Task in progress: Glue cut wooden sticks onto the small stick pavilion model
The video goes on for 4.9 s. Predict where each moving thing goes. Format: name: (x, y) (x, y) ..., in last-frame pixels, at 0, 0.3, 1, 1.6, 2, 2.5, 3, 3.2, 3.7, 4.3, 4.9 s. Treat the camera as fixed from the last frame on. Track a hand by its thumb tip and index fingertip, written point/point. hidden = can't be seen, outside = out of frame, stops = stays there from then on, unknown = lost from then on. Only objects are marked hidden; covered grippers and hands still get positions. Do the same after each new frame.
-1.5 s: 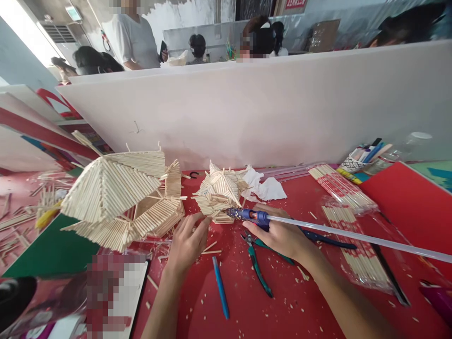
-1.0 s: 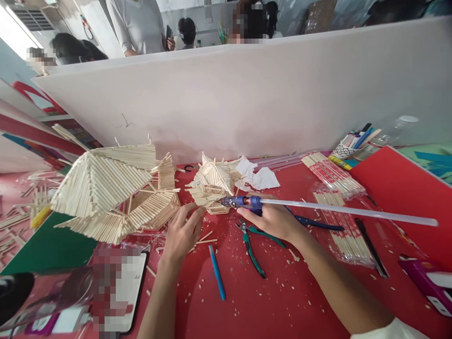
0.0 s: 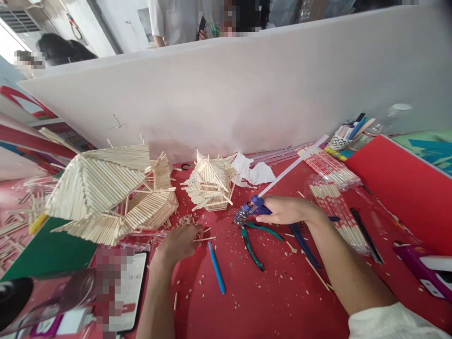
blue hot glue gun: (253, 208) (254, 205) (243, 209) stops
dark blue long-handled cutters: (299, 235) (299, 235) (299, 235) (299, 235) (299, 235) (299, 235) (299, 226) (298, 222) (306, 217) (281, 218) (276, 215)
long thin wooden stick: (201, 239) (205, 236) (205, 234) (206, 236) (210, 238) (204, 247) (215, 255) (219, 261) (206, 253) (197, 229) (193, 222)
left hand: (194, 240)/(199, 239) (196, 237)/(199, 239) (199, 233)/(201, 239) (204, 231)/(210, 231) (209, 232)/(214, 229) (213, 232)/(216, 232) (220, 235)/(218, 238) (225, 237)/(216, 243) (219, 235)/(211, 231) (207, 224)/(198, 233) (203, 219)/(202, 220)
right hand: (257, 219)/(259, 219) (262, 217)/(266, 216) (258, 221)/(259, 218) (251, 217)/(250, 212) (249, 214)/(247, 207) (252, 237)/(252, 227) (285, 222)/(289, 204) (288, 218)/(290, 202) (287, 208)/(291, 187) (272, 211)/(270, 194) (270, 213)/(269, 195)

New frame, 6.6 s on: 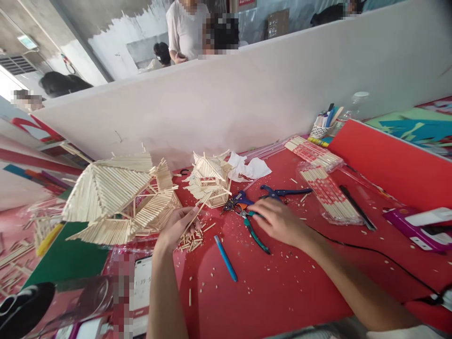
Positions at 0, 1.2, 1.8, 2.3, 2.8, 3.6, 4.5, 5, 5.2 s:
light blue pen: (226, 258) (215, 235) (222, 234) (217, 224) (216, 222) (215, 232) (233, 201) (225, 196) (223, 197)
left hand: (200, 207)/(202, 217) (196, 214)/(203, 205) (196, 213)/(201, 206) (196, 214)/(201, 207) (196, 214)/(200, 207) (196, 213)/(199, 210) (194, 215)/(198, 216) stops
right hand: (256, 214)/(248, 210) (225, 239)/(217, 240) (222, 245)/(230, 242) (216, 226)/(220, 231) (217, 224)/(221, 231) (216, 237)/(210, 235) (225, 207)/(224, 210) (220, 199)/(216, 198) (220, 200)/(214, 200)

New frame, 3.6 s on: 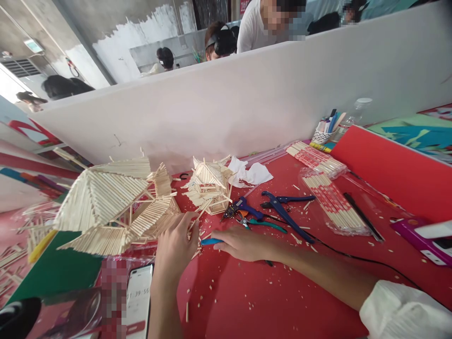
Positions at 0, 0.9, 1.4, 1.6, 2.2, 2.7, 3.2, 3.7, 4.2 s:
light blue pen: (214, 242) (234, 211) (225, 205) (223, 206) (223, 205) (222, 206) (231, 197) (258, 195) (255, 224)
long thin wooden stick: (202, 212) (201, 212) (201, 213) (201, 213) (201, 212) (201, 212) (202, 212) (206, 216) (225, 224)
left hand: (194, 222)/(198, 218) (193, 224)/(197, 225) (192, 224)/(198, 223) (192, 224)/(197, 224) (193, 224)/(197, 222) (193, 224)/(197, 222) (194, 221)/(195, 225) (197, 226)/(196, 237) (216, 233)/(214, 241)
right hand: (215, 247)/(209, 245) (225, 218)/(224, 220) (220, 208)/(215, 207) (220, 209)/(214, 208) (220, 208)/(214, 208) (219, 208)/(214, 207) (229, 200)/(222, 199) (253, 198)/(245, 195) (246, 223)/(244, 226)

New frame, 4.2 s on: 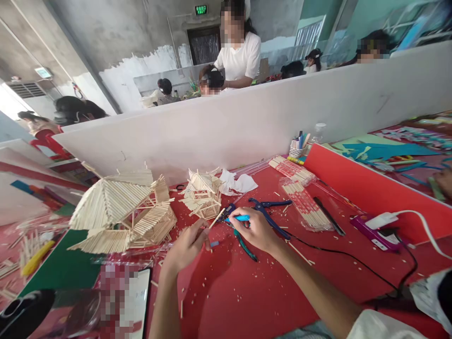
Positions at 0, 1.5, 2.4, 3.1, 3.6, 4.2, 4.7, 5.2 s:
light blue pen: (238, 218) (242, 235) (264, 218) (254, 237) (255, 242) (251, 235) (246, 239) (240, 234)
long thin wooden stick: (215, 220) (227, 241) (224, 233) (226, 264) (221, 230) (222, 262) stops
left hand: (208, 230)/(207, 237) (213, 246)/(217, 250) (205, 243)/(209, 244) (215, 234)/(212, 241) (214, 238)/(212, 248) (223, 247)/(220, 242) (227, 238)/(231, 237) (191, 231)/(187, 238)
right hand: (231, 219)/(231, 222) (231, 236)/(229, 240) (249, 214)/(247, 222) (237, 253)/(239, 250) (240, 255)/(241, 251) (235, 230)/(230, 225) (229, 237)/(221, 227) (231, 233)/(229, 224)

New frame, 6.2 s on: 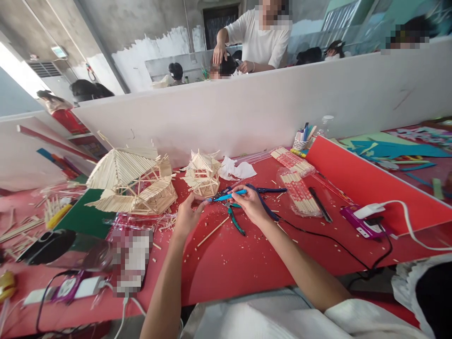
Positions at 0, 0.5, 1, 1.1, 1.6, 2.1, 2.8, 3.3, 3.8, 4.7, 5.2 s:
light blue pen: (230, 196) (223, 206) (227, 200) (229, 200) (241, 200) (227, 212) (217, 221) stops
long thin wooden stick: (213, 231) (213, 231) (213, 231) (213, 231) (220, 222) (207, 219) (213, 225) (211, 225) (209, 224) (211, 218) (207, 222)
left hand: (206, 202)/(203, 202) (212, 203)/(211, 202) (216, 212)/(221, 206) (217, 221)/(219, 219) (216, 227)/(215, 227) (209, 212)/(207, 216) (217, 213)/(218, 215) (217, 209)/(217, 214) (218, 205)/(217, 212) (214, 206)/(213, 214) (197, 203)/(195, 213)
right hand: (231, 195)/(234, 193) (223, 208)/(220, 206) (225, 199)/(223, 206) (229, 195)/(231, 205) (237, 188)/(237, 201) (219, 209)/(216, 195) (221, 204)/(220, 203) stops

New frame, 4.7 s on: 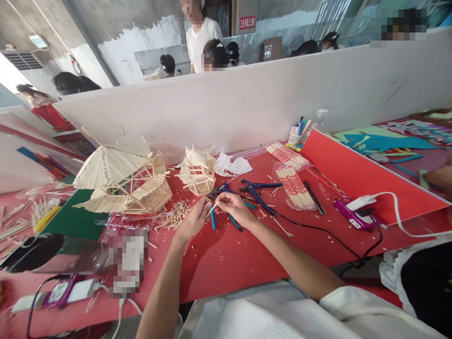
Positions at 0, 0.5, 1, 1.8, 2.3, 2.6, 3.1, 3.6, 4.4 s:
dark blue long-handled cutters: (254, 190) (254, 190) (254, 190) (254, 190) (254, 190) (254, 190) (254, 190) (254, 190) (232, 205)
long thin wooden stick: (207, 216) (203, 220) (206, 226) (203, 221) (204, 218) (204, 219) (203, 221) stops
left hand: (210, 203)/(209, 211) (193, 201)/(191, 211) (216, 206)/(213, 214) (212, 202)/(210, 203) (181, 202)/(179, 205) (213, 213)/(216, 206) (213, 212)/(215, 206) (212, 210)/(213, 203) (212, 208)/(214, 199)
right hand: (216, 203)/(217, 203) (217, 201)/(219, 201) (215, 204)/(217, 203) (216, 203)/(217, 203) (219, 198)/(220, 199) (216, 200)/(218, 200) (235, 189)/(234, 180) (255, 193)/(255, 185) (234, 207)/(228, 205)

